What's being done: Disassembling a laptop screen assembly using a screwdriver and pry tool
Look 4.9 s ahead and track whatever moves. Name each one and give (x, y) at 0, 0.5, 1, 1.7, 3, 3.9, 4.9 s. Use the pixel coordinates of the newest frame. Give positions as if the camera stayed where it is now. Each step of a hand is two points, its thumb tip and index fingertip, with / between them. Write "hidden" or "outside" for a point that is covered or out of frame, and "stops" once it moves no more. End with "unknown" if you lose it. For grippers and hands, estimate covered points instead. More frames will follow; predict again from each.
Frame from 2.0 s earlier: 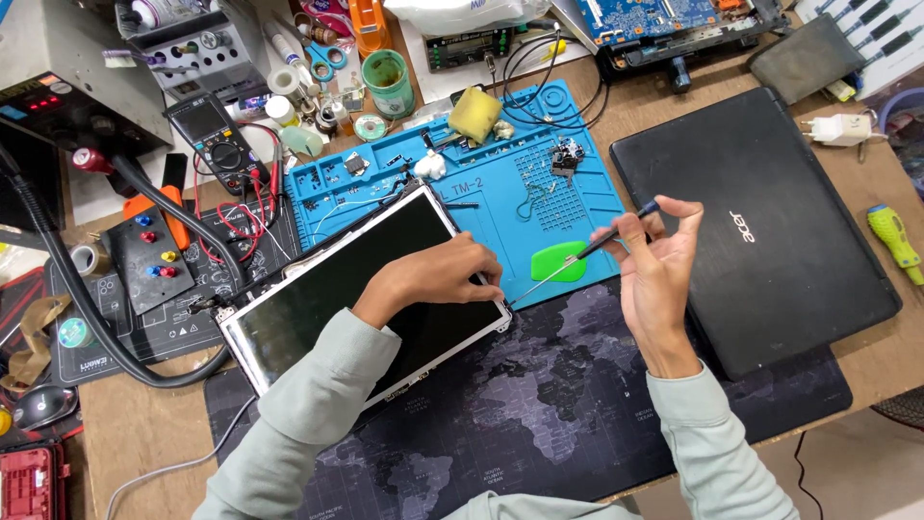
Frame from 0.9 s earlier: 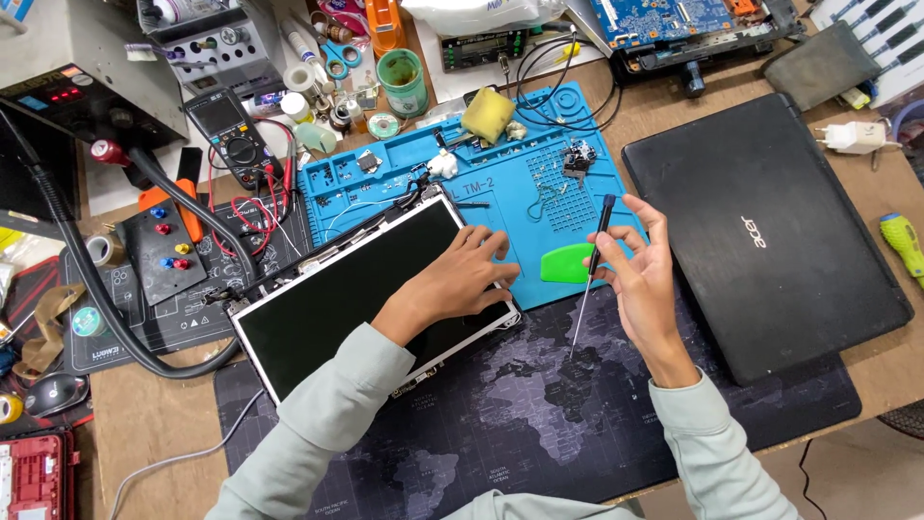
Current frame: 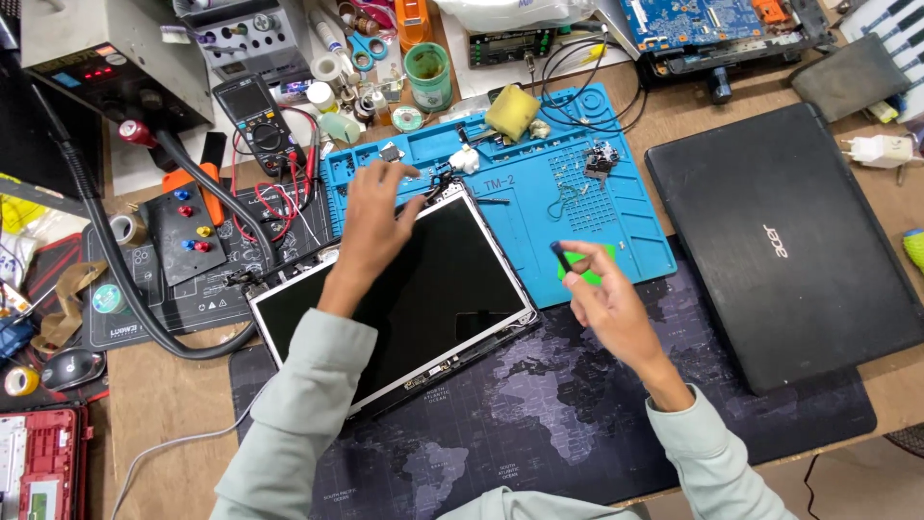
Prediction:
black precision screwdriver with blue cap: (569, 267) (533, 297) (534, 308) (538, 403) (480, 172) (424, 201) (423, 185)
laptop screen assembly: (391, 306) (391, 306) (391, 306) (392, 312) (481, 293) (465, 299) (473, 296)
left hand: (422, 200)/(420, 177) (418, 198)/(417, 195) (404, 173)/(415, 171) (417, 237)/(390, 215) (421, 360)/(435, 378) (413, 410)/(435, 404) (301, 360)/(322, 433)
right hand: (572, 281)/(564, 244) (539, 312)/(523, 285) (535, 318)/(524, 294) (497, 378)/(477, 359) (456, 201)/(469, 192) (411, 214)/(417, 220) (429, 199)/(420, 173)

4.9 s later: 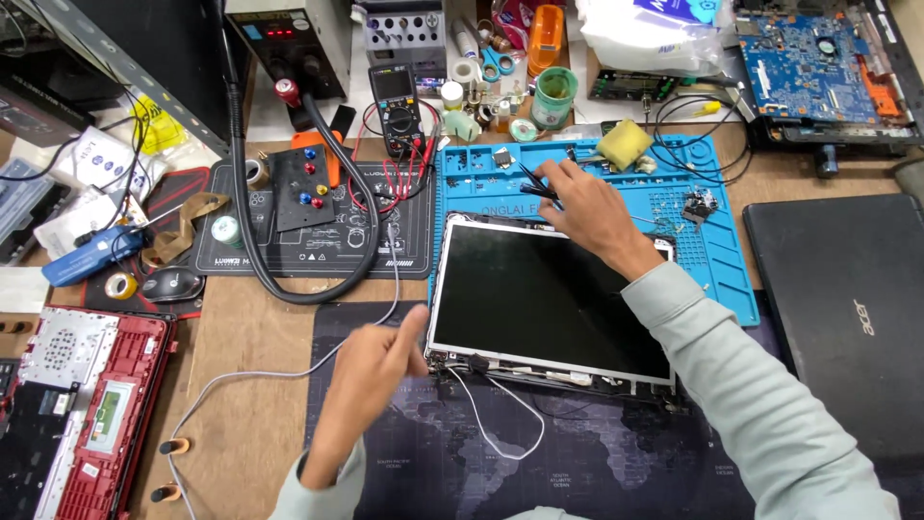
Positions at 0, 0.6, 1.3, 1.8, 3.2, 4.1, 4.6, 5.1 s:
black precision screwdriver with blue cap: (541, 188) (478, 85) (425, 20) (418, 15) (389, 14) (399, 19) (615, 147) (705, 307)
left hand: (425, 313)/(423, 387) (417, 103)/(429, 117) (407, 98)/(422, 112) (400, 95)/(414, 110) (387, 92)/(401, 104) (383, 102)/(399, 104) (463, 205)/(462, 202) (468, 290)/(455, 271)
right hand: (543, 202)/(543, 177) (451, 93)/(457, 81) (409, 18)/(417, 8) (411, 20)/(413, 11) outside (396, 16)/outside (614, 161)/(601, 160) (700, 310)/(691, 311)

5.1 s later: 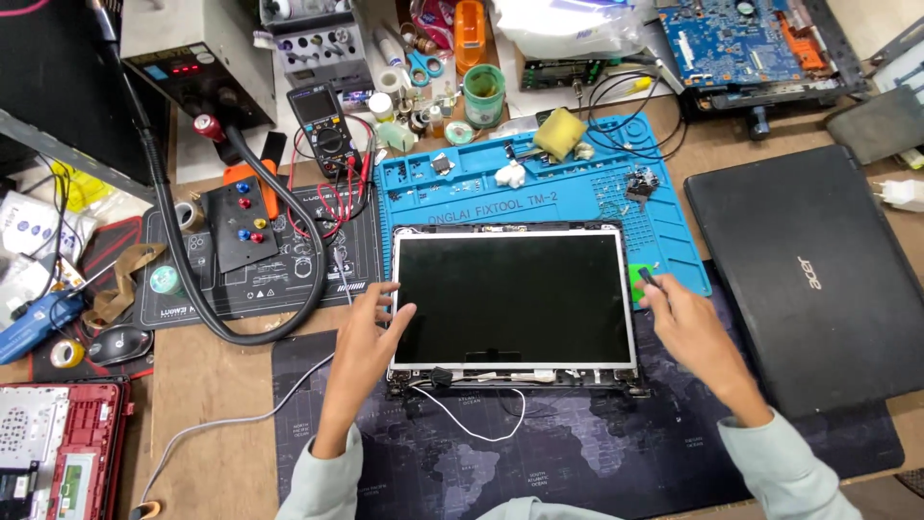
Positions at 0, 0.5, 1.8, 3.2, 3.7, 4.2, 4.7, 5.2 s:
black precision screwdriver with blue cap: (653, 286) (673, 324) (560, 400) (558, 296) (516, 236) (476, 175) (487, 160) (507, 157)
laptop screen assembly: (511, 305) (512, 298) (503, 279) stops
left hand: (412, 308)/(398, 290) (423, 321)/(414, 295) (483, 482)/(481, 483) (453, 394)/(462, 366) (408, 286)/(419, 269) (394, 197)/(403, 193) (415, 169)/(414, 169) (419, 156)/(417, 152)
right hand: (647, 290)/(641, 291) (656, 275)/(636, 270) (510, 405)/(513, 383) (541, 301)/(533, 298) (505, 237)/(496, 206) (478, 172)/(479, 155) (489, 160)/(490, 143) (509, 154)/(511, 140)

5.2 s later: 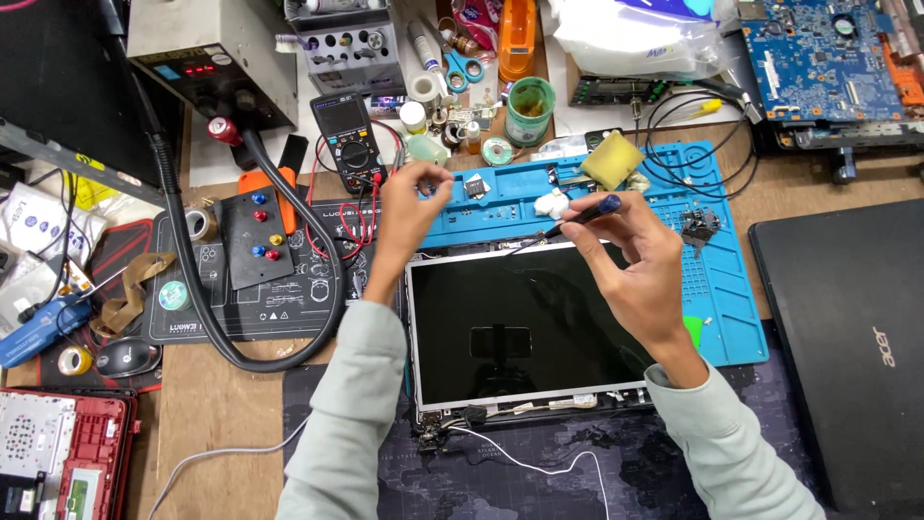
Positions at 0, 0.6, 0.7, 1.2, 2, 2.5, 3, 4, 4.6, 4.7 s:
black precision screwdriver with blue cap: (566, 225) (547, 267) (546, 273) (509, 289) (505, 271) (405, 246) (383, 239) stops
left hand: (455, 186)/(453, 180) (420, 275)/(408, 265) (423, 280)/(409, 267) (418, 287)/(399, 278) (412, 285)/(397, 281) (399, 268)/(397, 249) (413, 279)/(406, 258) stops
right hand: (568, 222)/(573, 206) (583, 261)/(594, 244) (587, 269)/(602, 249) (537, 291)/(551, 276) (533, 265)/(562, 254) (416, 237)/(423, 200) (396, 228)/(389, 200) (376, 221)/(369, 199) (368, 228)/(368, 208) (369, 236)/(381, 211)

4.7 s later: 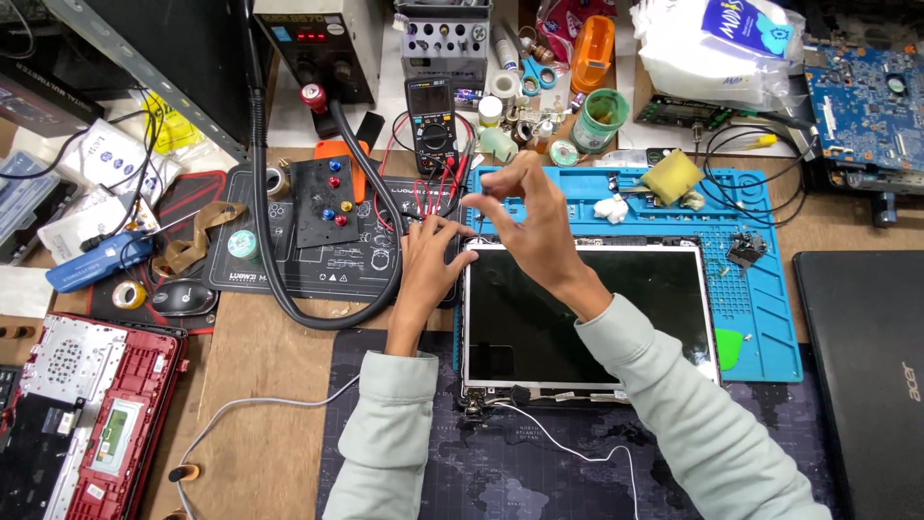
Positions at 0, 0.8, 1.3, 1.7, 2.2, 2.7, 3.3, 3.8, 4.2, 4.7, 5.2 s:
black precision screwdriver with blue cap: (482, 202) (539, 185) (639, 142) (598, 153) (578, 149) (585, 149) (651, 215) (741, 307) (861, 364) outside outside
left hand: (475, 258)/(473, 239) (492, 179)/(513, 181) (502, 190)/(516, 197) (491, 189)/(510, 179) (493, 204)/(515, 193) (505, 200)/(516, 189) (534, 242)/(535, 222) (601, 299)/(606, 291) (693, 326)/(694, 329) (739, 345)/(740, 354) (777, 372)/(777, 372)
right hand: (471, 200)/(489, 178) (545, 181)/(561, 150) (656, 132)/(711, 109) (607, 152)/(645, 133) (587, 149)/(619, 127) (597, 145)/(632, 126) (663, 212)/(729, 197) (794, 315)/(875, 324) (922, 383)/outside outside outside

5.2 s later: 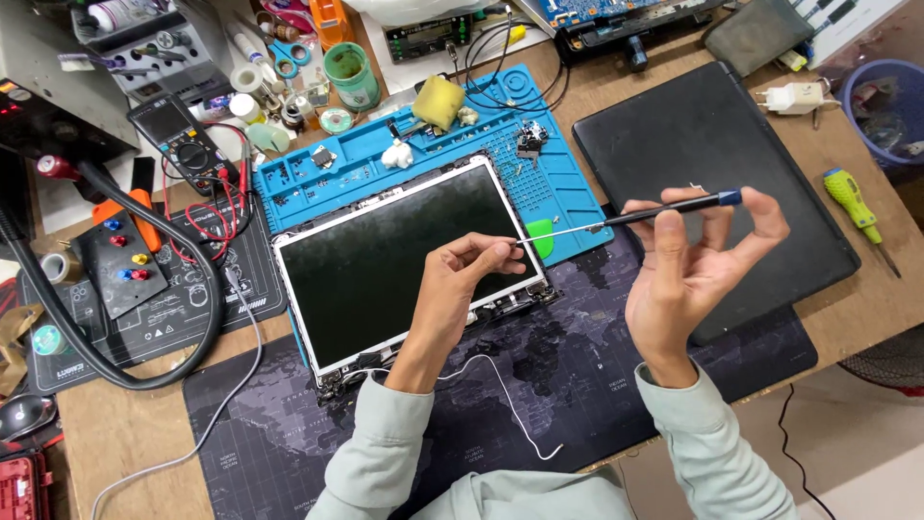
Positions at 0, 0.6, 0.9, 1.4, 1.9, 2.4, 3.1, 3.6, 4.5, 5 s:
black precision screwdriver with blue cap: (628, 218) (615, 220) (608, 224) (648, 233) (588, 273) (579, 278) (560, 272) (549, 280) (553, 283) (507, 257)
left hand: (507, 245)/(518, 244) (504, 262)/(513, 260) (503, 260)/(511, 262) (491, 303)/(526, 278) (516, 312)/(532, 292) (496, 306)/(524, 296) (496, 306)/(523, 295) (496, 282)/(531, 285) (487, 301)/(532, 287) (424, 310)/(458, 270)
right hand: (671, 214)/(739, 201) (656, 206)/(714, 188) (635, 215)/(703, 204) (671, 229)/(732, 227) (604, 275)/(642, 262) (591, 280)/(620, 269) (559, 274)/(579, 259) (541, 286)/(557, 274) (552, 286)/(568, 278) (509, 262)/(530, 219)

